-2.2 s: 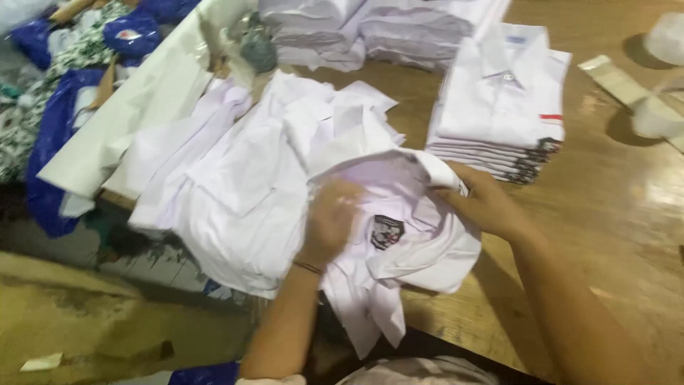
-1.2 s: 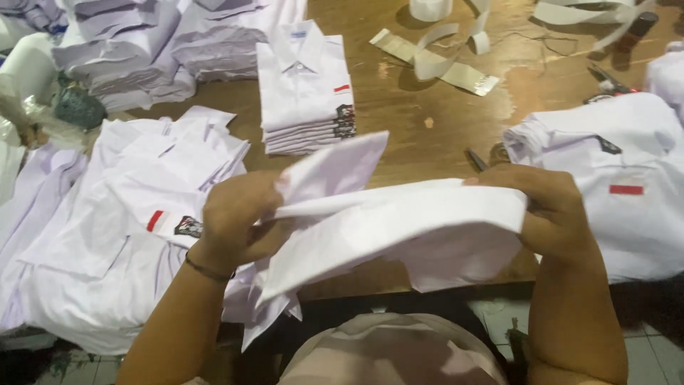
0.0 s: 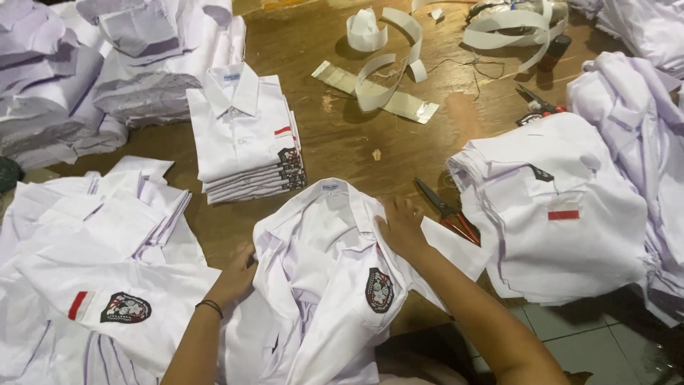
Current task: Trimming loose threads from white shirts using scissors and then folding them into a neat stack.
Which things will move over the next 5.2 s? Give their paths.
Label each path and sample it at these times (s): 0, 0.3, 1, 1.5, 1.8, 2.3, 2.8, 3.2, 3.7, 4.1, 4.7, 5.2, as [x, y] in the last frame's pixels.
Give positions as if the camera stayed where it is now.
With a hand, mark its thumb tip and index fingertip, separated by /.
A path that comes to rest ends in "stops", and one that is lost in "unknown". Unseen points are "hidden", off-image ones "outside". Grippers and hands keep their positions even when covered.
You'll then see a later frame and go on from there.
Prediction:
white short-sleeved shirt with badge: [326, 280] [310, 280] [317, 286] [314, 287] [316, 288] [312, 294] [318, 288] [318, 287] [322, 280] [322, 282] [322, 283] [331, 279]
left hand: [266, 259]/[266, 242] [216, 235]/[210, 238] [266, 282]/[257, 256] [300, 358]/[296, 325] [292, 371]/[289, 360] outside outside [272, 289]/[264, 274] [287, 243]/[278, 235] [284, 245]/[277, 223] [324, 254]/[322, 238] [282, 214]/[279, 205]
right hand: [376, 218]/[382, 203] [387, 209]/[382, 201] [369, 225]/[377, 215] [361, 244]/[349, 222] [362, 236]/[359, 230] [344, 224]/[348, 213] [321, 249]/[321, 236] [328, 244]/[326, 235] [326, 244]/[326, 237] [344, 228]/[354, 200] [333, 262]/[329, 252] [381, 208]/[396, 201]

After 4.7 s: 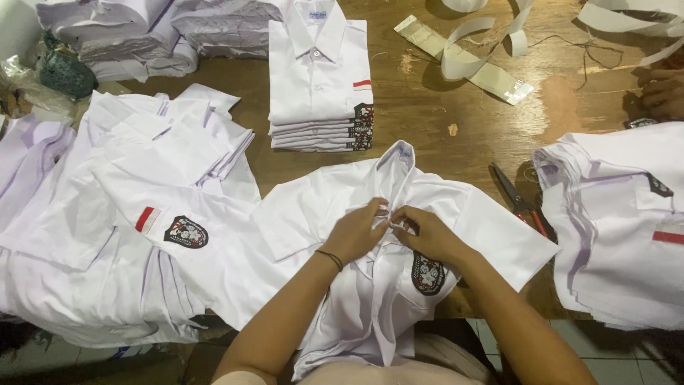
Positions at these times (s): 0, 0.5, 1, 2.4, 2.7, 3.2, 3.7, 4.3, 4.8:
white short-sleeved shirt with badge: [379, 251] [381, 249] [378, 254] [388, 246] [389, 245] [388, 248] [395, 262] [407, 254] [404, 260]
left hand: [388, 223]/[387, 207] [345, 173]/[342, 163] [325, 163]/[319, 168] [389, 153]/[408, 134] [395, 168]/[407, 150] [389, 333]/[423, 316] [355, 311]/[375, 276] [389, 362]/[431, 361] [404, 354]/[418, 354]
right hand: [396, 233]/[393, 222] [452, 189]/[468, 185] [458, 181]/[473, 191] [491, 181]/[506, 187] [497, 213]/[502, 203] [443, 254]/[451, 248] [467, 183]/[475, 167] [446, 214]/[445, 208] [433, 205]/[447, 202]

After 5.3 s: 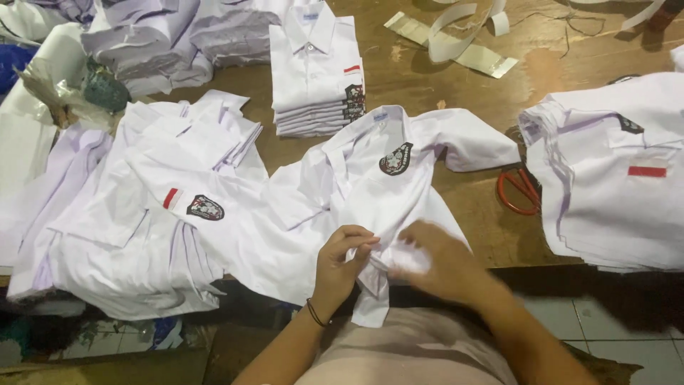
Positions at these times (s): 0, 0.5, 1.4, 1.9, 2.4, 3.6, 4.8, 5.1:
white short-sleeved shirt with badge: [387, 203] [403, 207] [425, 210] [417, 209] [425, 187] [415, 184] [405, 187] [405, 187]
left hand: [370, 244]/[377, 239] [413, 319]/[429, 307] [457, 155]/[454, 135] [443, 125]/[440, 106] [391, 85]/[391, 96] [371, 112]/[378, 99] [367, 120]/[375, 95] [373, 124]/[376, 101]
right hand: [390, 273]/[401, 238] [492, 301]/[492, 291] [571, 348]/[544, 323] [534, 335]/[571, 346] [599, 291]/[572, 271] [457, 263]/[464, 260] [418, 100]/[414, 93] [425, 99]/[422, 92]

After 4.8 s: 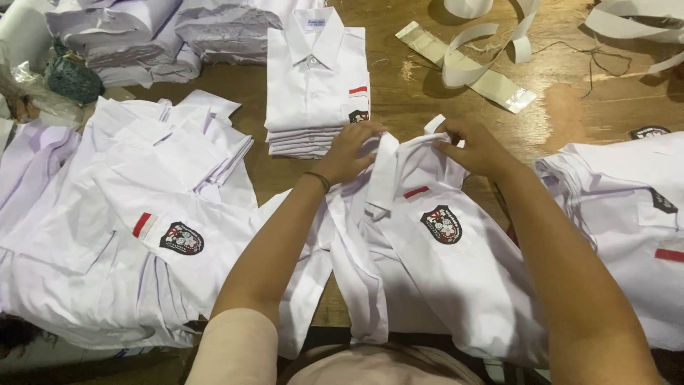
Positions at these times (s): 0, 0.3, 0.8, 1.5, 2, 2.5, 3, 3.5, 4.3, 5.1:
white short-sleeved shirt with badge: [411, 241] [412, 240] [401, 227] [383, 230] [391, 234] [405, 236] [412, 253] [397, 253] [406, 245] [434, 246]
left hand: [375, 158]/[387, 132] [380, 162]/[386, 138] [342, 131]/[350, 124] [306, 201]/[310, 193] [291, 189]/[301, 169] [426, 293]/[423, 259] [451, 288]/[467, 264] [480, 351]/[464, 318] [463, 357]/[471, 351] [311, 302]/[323, 271]
right hand: [435, 145]/[432, 136] [444, 146]/[441, 137] [455, 125]/[455, 107] [415, 168]/[418, 162] [451, 137]/[457, 127] [449, 220]/[459, 228] [473, 293]/[471, 293] [500, 253]/[492, 254] [576, 232]/[568, 231] [624, 282]/[617, 280]

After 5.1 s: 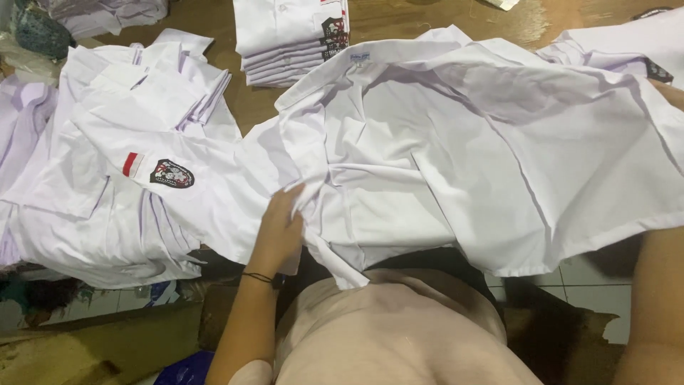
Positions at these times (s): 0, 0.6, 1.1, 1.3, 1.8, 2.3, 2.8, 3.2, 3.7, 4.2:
white short-sleeved shirt with badge: [422, 160] [439, 161] [445, 162] [442, 159] [410, 147] [402, 147] [394, 144] [393, 149] [393, 156] [390, 158]
large red-handled scissors: hidden hidden hidden hidden hidden hidden [506, 127] [514, 105] [494, 47] [448, 77]
left hand: [297, 214]/[306, 185] [466, 119]/[455, 101] [442, 106]/[446, 106] [433, 102]/[433, 103] [418, 101]/[421, 106] [406, 106]/[408, 112] [392, 97]/[394, 103] [389, 105]/[385, 106] [408, 132]/[408, 129] [414, 127]/[414, 126]
right hand: [621, 182]/[614, 181] outside outside [676, 113]/[664, 112] [498, 112]/[515, 92] [525, 123]/[527, 119] [496, 146]/[528, 139] [506, 123]/[522, 123] [465, 103]/[490, 82] [427, 116]/[450, 103]

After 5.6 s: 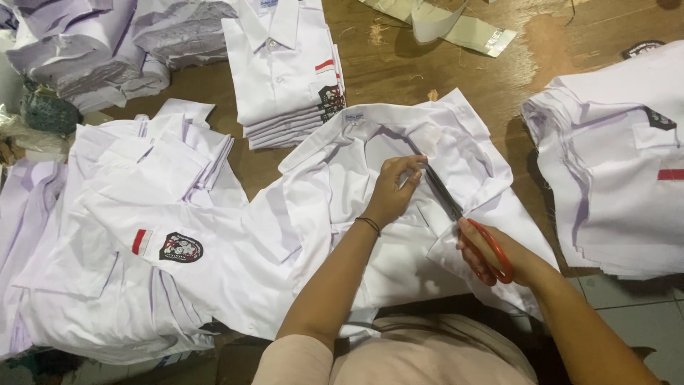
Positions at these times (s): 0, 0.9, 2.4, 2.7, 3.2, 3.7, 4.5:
white short-sleeved shirt with badge: [401, 212] [399, 210] [399, 212] [390, 211] [383, 220] [380, 225] [387, 232]
large red-handled scissors: [462, 219] [459, 217] [538, 90] [527, 68] [388, 184] [337, 215] [391, 246]
left hand: [420, 172]/[420, 176] [419, 175]/[418, 179] [385, 203]/[386, 190] [292, 237]/[310, 220] [261, 243]/[253, 207] [331, 305]/[332, 285] [341, 287]/[342, 288]
right hand: [461, 217]/[458, 249] [460, 216]/[456, 249] [536, 100]/[537, 108] [513, 101]/[531, 88] [366, 211]/[385, 187] [342, 243]/[351, 222] [394, 270]/[414, 250]

